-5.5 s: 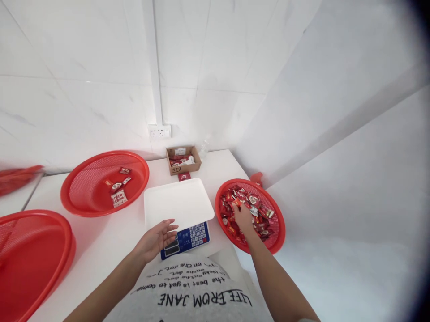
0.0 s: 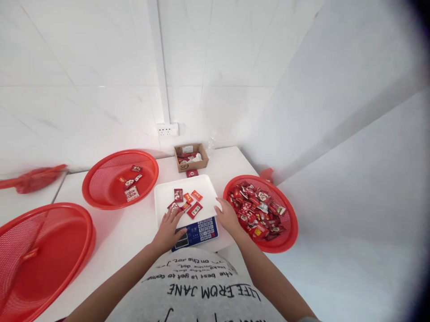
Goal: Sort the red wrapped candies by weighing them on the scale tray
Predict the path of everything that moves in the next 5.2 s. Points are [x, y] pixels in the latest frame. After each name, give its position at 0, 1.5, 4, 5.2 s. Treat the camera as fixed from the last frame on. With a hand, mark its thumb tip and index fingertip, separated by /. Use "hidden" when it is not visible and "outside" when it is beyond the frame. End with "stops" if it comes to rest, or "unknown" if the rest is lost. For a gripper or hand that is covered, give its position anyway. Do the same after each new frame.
red plastic mesh basket: [120, 179] [120, 179] [106, 230] [23, 280]
red plastic mesh basket: [40, 259] [40, 259] outside [112, 186]
red candy with white label: [194, 210] [193, 211] [181, 213] [181, 213]
left hand: [183, 228]/[183, 211] [199, 214]/[200, 203] [68, 221]/[62, 205] [127, 215]/[123, 206]
right hand: [215, 206]/[214, 198] [228, 220]/[229, 213] stops

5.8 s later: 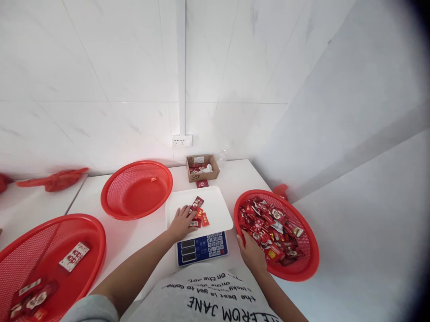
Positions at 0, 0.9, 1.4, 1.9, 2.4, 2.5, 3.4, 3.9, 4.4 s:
dark red and white wrapped candy: [198, 203] [198, 203] [198, 203] [205, 200] [212, 197] [211, 196] hidden hidden [144, 194]
orange-red wrapped candy: [204, 220] [204, 220] [204, 220] [212, 200] hidden hidden hidden hidden hidden
dark red and white wrapped candy: [179, 209] [174, 200] [147, 200] stops
red candy with white label: [194, 224] [178, 203] [148, 191] stops
small red wrapped candy: [189, 216] [189, 216] [189, 216] [198, 212] [207, 207] [209, 207] [209, 208] [195, 209] hidden
small orange wrapped candy: [200, 213] [200, 213] [200, 213] [215, 197] hidden hidden hidden hidden hidden
left hand: [197, 228]/[196, 212] [175, 202]/[176, 194] [188, 206]/[186, 195] [219, 212]/[219, 200] [211, 199]/[216, 199] [210, 199]/[215, 198] [202, 216]/[212, 211] [189, 211]/[197, 211] [151, 193]/[147, 189]

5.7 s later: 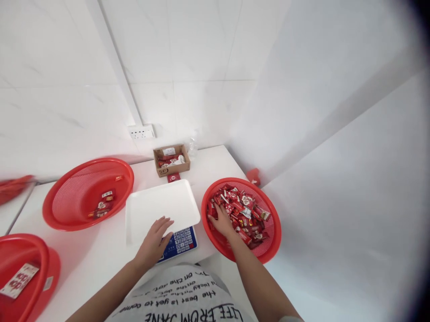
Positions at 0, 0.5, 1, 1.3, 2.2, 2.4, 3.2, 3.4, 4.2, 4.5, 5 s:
red packet with yellow emblem: hidden hidden hidden hidden [216, 233] [219, 226] [188, 228] [187, 230] [187, 232] [188, 232] [161, 209]
left hand: [170, 231]/[173, 222] [173, 231]/[177, 222] [176, 233]/[179, 224] [178, 231]/[181, 223] [178, 231]/[181, 224] [179, 231]/[183, 224] [182, 222]/[182, 227] [183, 225]/[184, 231] [185, 233]/[188, 236] [184, 233]/[186, 237] [160, 213]/[163, 220]
right hand: [211, 215]/[215, 203] [222, 235]/[219, 227] [212, 223]/[211, 215] [212, 226]/[212, 216] [212, 240]/[212, 229] [219, 228]/[216, 220] [188, 230]/[187, 230] [189, 231]/[188, 232] [193, 226]/[196, 236] [194, 226]/[197, 237] [217, 219]/[215, 216]

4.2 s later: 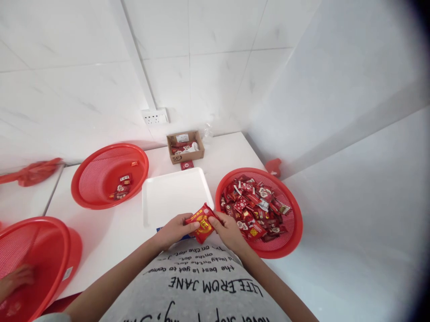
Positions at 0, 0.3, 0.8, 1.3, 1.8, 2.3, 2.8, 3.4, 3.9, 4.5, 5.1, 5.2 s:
red packet with yellow emblem: [203, 222] [204, 224] [175, 198] [171, 195] stops
red packet with white circle: hidden hidden hidden hidden hidden hidden hidden hidden hidden [229, 212] [202, 221] [201, 221]
small orange-red wrapped candy: hidden hidden hidden hidden hidden hidden hidden hidden hidden [237, 206] [213, 210] [213, 210]
dark red patterned packet: hidden hidden hidden hidden hidden hidden hidden hidden hidden [237, 223] [214, 230] [214, 230]
left hand: [201, 223]/[203, 226] [200, 223]/[201, 226] [175, 201]/[177, 207] [176, 204]/[175, 209] [172, 205]/[170, 205] [171, 207]/[164, 204] [172, 208]/[163, 205] [175, 210]/[167, 202] [180, 211]/[179, 207] [193, 217]/[192, 215] [203, 220]/[200, 221] [202, 220]/[198, 221]
right hand: [209, 217]/[211, 226] [210, 217]/[212, 227] [231, 210]/[229, 206] [227, 216]/[226, 205] [230, 218]/[225, 207] [227, 216]/[224, 209] [224, 216]/[221, 212] [222, 216]/[221, 211] [224, 225]/[221, 212] [235, 208]/[232, 200] [211, 214]/[210, 206] [211, 213]/[210, 206]

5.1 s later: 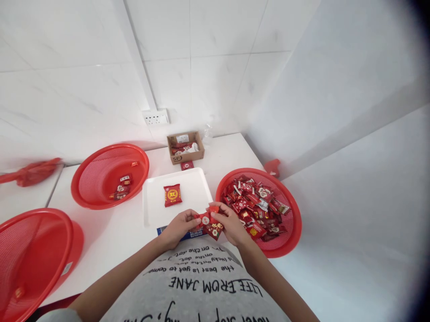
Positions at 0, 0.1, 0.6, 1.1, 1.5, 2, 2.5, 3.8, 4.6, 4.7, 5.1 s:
red packet with white circle: [203, 220] [202, 220] [184, 216] [170, 214] [160, 208] [171, 212] stops
small orange-red wrapped candy: [214, 209] [214, 209] [216, 212] [214, 214] [214, 216] [197, 211] [189, 192] stops
dark red patterned packet: [214, 229] [215, 229] [217, 229] [216, 231] [216, 232] [202, 225] [198, 223] [191, 223] [190, 222] [190, 220] [185, 204]
left hand: [203, 219]/[201, 220] [202, 219]/[198, 221] [182, 216]/[178, 220] [169, 215]/[164, 215] [158, 212]/[154, 211] [169, 217]/[166, 215] [172, 220]/[169, 215] [189, 219]/[189, 222] [189, 219]/[187, 221] [187, 215]/[184, 216] [186, 216]/[185, 209]
right hand: [212, 213]/[210, 205] [212, 212]/[210, 205] [214, 212]/[214, 207] [212, 213]/[212, 209] [213, 215]/[213, 210] [200, 208]/[199, 202] [201, 217]/[201, 206] [192, 221]/[192, 225] [192, 219]/[194, 225] [194, 216]/[196, 223] [193, 224]/[191, 220]

